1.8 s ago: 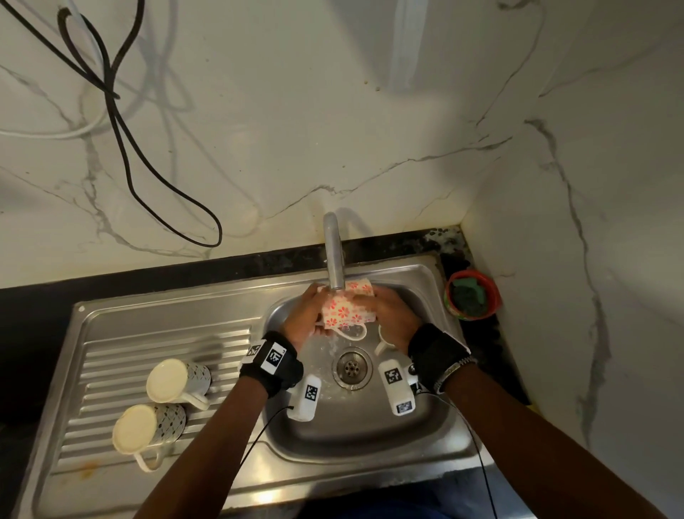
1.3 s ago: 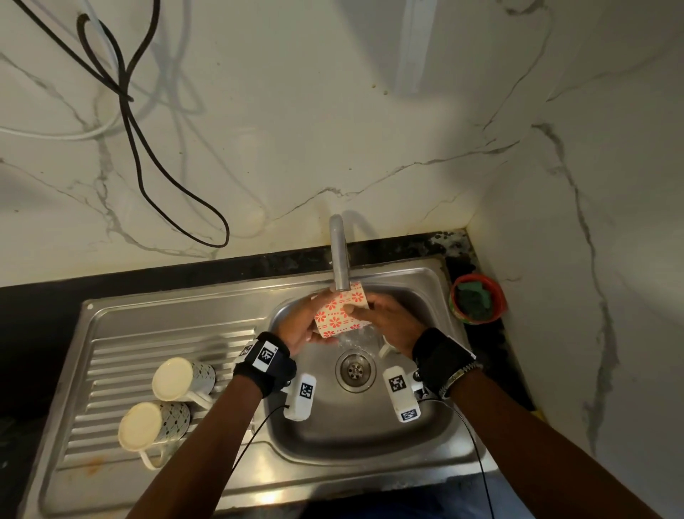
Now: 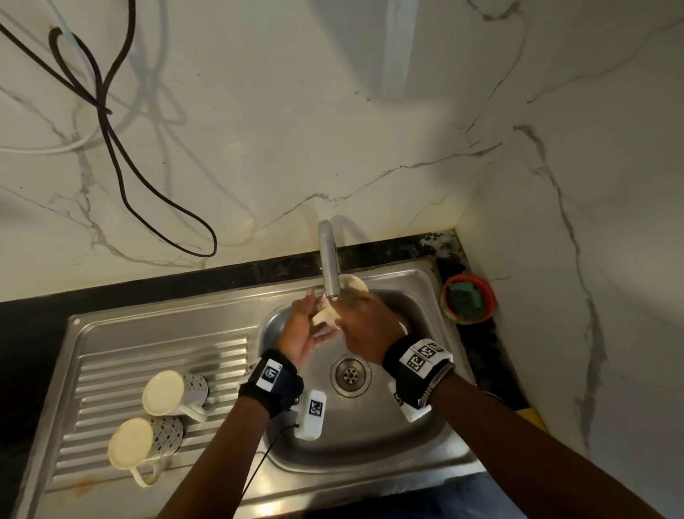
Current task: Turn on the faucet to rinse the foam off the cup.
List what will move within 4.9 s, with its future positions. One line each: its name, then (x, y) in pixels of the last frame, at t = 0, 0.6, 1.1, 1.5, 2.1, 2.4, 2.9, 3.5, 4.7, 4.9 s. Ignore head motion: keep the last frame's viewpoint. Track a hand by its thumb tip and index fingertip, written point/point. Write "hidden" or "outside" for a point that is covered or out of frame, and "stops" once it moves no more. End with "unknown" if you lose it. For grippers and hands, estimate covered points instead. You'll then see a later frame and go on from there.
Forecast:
red floral mug: (342, 299) (328, 304) (336, 323) (335, 306) (342, 310) (343, 326) (335, 375) (227, 367) (203, 355) (203, 355)
red floral mug: (385, 343) (385, 343) (385, 343) (385, 343) (385, 343) (385, 343) (385, 343) (385, 343) (379, 339) (351, 332)
left hand: (314, 291)/(331, 302) (314, 280)/(330, 292) (330, 312)/(337, 319) (311, 275)/(315, 289) (316, 277)/(322, 277) (321, 280)/(325, 281) (336, 359)/(333, 359) (245, 359)/(211, 348) (327, 366)/(316, 354) (326, 342)/(326, 344)
right hand: (340, 323)/(330, 303) (325, 332)/(311, 304) (329, 351)/(334, 302) (325, 335)/(335, 291) (330, 334)/(341, 292) (331, 347)/(340, 312) (338, 347)/(330, 366) (293, 368)/(297, 371) (367, 353)/(385, 317) (342, 351)/(360, 317)

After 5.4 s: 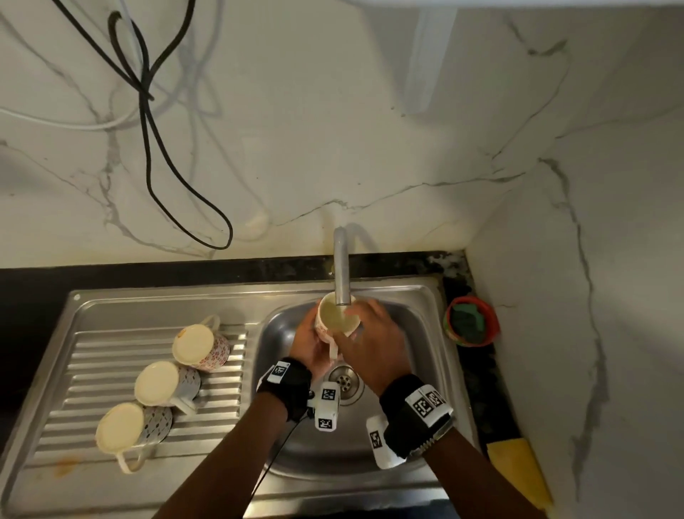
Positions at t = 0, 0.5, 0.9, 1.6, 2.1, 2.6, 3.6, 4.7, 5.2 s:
red floral mug: (337, 318) (338, 327) (332, 323) (333, 321) (332, 326) (335, 324) (342, 322) (340, 342) (353, 324)
left hand: (326, 306)/(351, 314) (330, 299)/(337, 314) (313, 316)/(327, 329) (325, 310)/(333, 331) (322, 306)/(338, 333) (325, 303)/(342, 323) (344, 313)/(321, 298) (335, 308)/(335, 322) (339, 311)/(341, 319)
right hand: (333, 330)/(343, 313) (316, 350)/(326, 327) (324, 353)/(322, 328) (330, 342)/(327, 332) (334, 342)/(328, 314) (326, 339)/(326, 309) (352, 303)/(342, 309) (340, 335)/(334, 328) (363, 318)/(353, 313)

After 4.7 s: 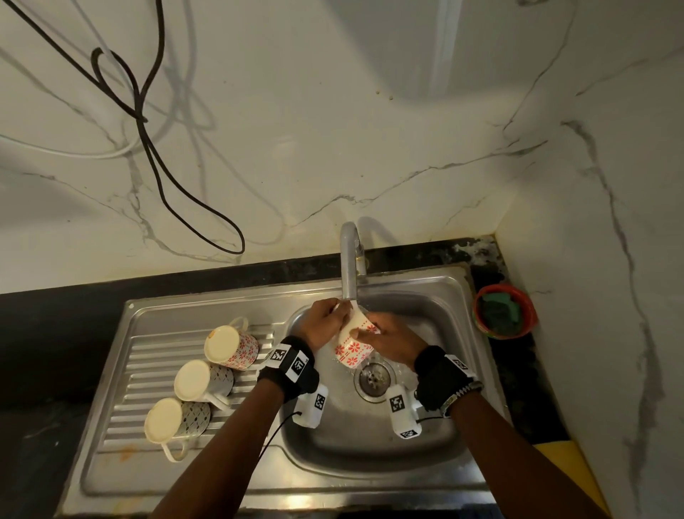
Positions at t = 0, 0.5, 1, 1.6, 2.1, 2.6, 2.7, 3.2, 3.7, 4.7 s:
red floral mug: (356, 338) (367, 319) (362, 313) (370, 312) (361, 322) (342, 318) (342, 320) (356, 318) (358, 308) (354, 381)
left hand: (350, 304)/(351, 318) (353, 306)/(356, 315) (367, 319)/(359, 307) (371, 306)/(368, 299) (353, 302)/(357, 305) (328, 290)/(347, 313) (333, 292)/(349, 307) (347, 297)/(366, 312) (350, 286)/(353, 288) (371, 391)/(348, 363)
right hand: (354, 330)/(349, 324) (378, 312)/(368, 308) (389, 313)/(370, 308) (389, 303)/(369, 311) (370, 306)/(357, 318) (338, 345)/(334, 329) (345, 354)/(338, 337) (341, 341)/(362, 287) (343, 333)/(358, 296) (360, 358)/(344, 375)

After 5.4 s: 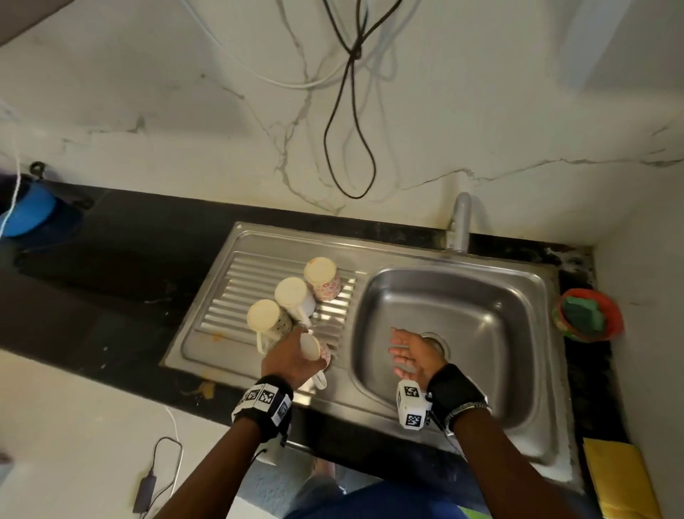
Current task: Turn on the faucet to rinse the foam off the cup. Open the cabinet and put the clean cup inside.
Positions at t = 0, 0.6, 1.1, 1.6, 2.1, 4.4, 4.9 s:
red floral mug: (313, 352) (296, 350) (289, 353) (283, 356) stops
left hand: (331, 360)/(313, 334) (304, 364)/(292, 334) (300, 358)/(299, 330) (214, 353)/(210, 326) outside outside outside
right hand: (393, 333)/(389, 343) (352, 348)/(352, 357) (338, 355)/(343, 340) (245, 346)/(248, 333) outside unknown

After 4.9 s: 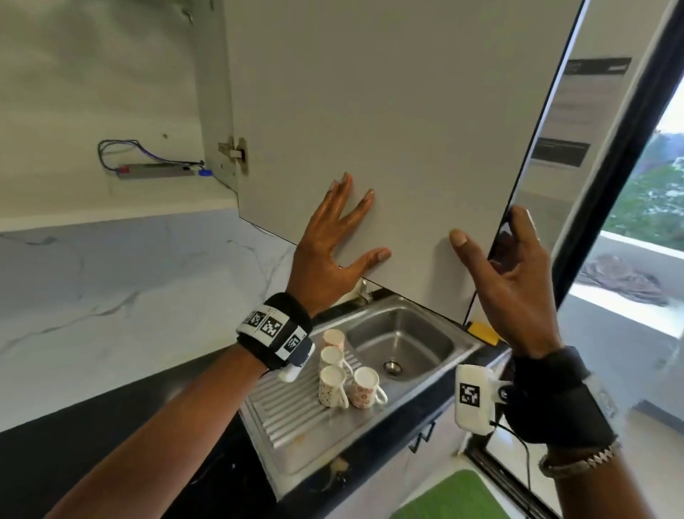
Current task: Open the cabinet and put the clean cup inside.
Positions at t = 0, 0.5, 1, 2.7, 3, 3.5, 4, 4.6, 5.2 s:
red floral mug: (364, 387) (364, 387) (362, 384) (129, 164) (121, 171) (101, 165) (95, 163) stops
cream mug with black pattern: (332, 386) (332, 386) (330, 384) outside (34, 175) (39, 165) (43, 156) (45, 154) (29, 149)
brown cabinet door: (390, 134) (192, 59) stops
left hand: (384, 252)/(363, 196) (306, 315)/(300, 280) (319, 392)/(306, 369) (3, 127)/outside (47, 149)/(24, 158) unknown
right hand: (454, 239)/(469, 217) (334, 312)/(346, 304) (352, 394)/(363, 378) (73, 139)/(132, 135) (75, 148)/(128, 142) (90, 149)/(97, 148) (52, 146)/(90, 142) (58, 139)/(86, 139) (55, 131)/(97, 126)

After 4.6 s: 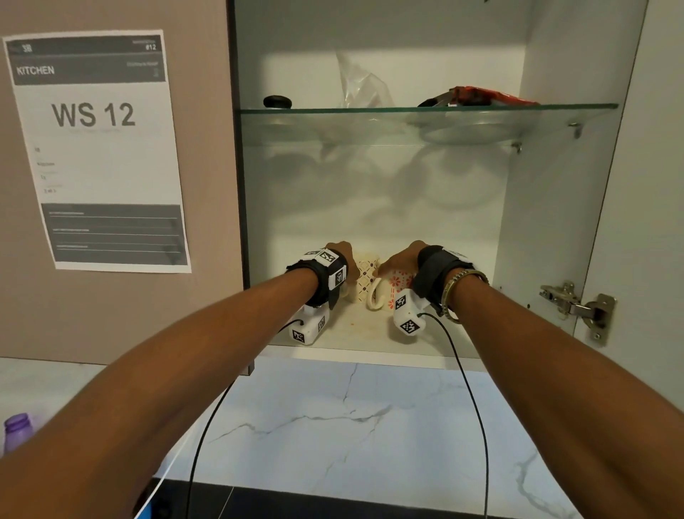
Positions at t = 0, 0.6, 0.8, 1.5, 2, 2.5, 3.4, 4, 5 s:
red floral mug: outside outside outside outside outside outside (416, 499) (363, 273) (344, 295)
white mug with black pattern: outside outside outside outside outside outside outside (458, 313) (402, 304)
left hand: (352, 280)/(343, 262) (379, 283)/(364, 263) (462, 334)/(441, 329) outside outside outside (426, 512)/(406, 432) (389, 264)/(352, 240) (365, 293)/(336, 272)
right hand: (383, 272)/(399, 269) (384, 267)/(411, 259) (436, 283)/(446, 281) outside outside outside outside/(540, 498) (442, 283)/(473, 276) (376, 286)/(412, 272)

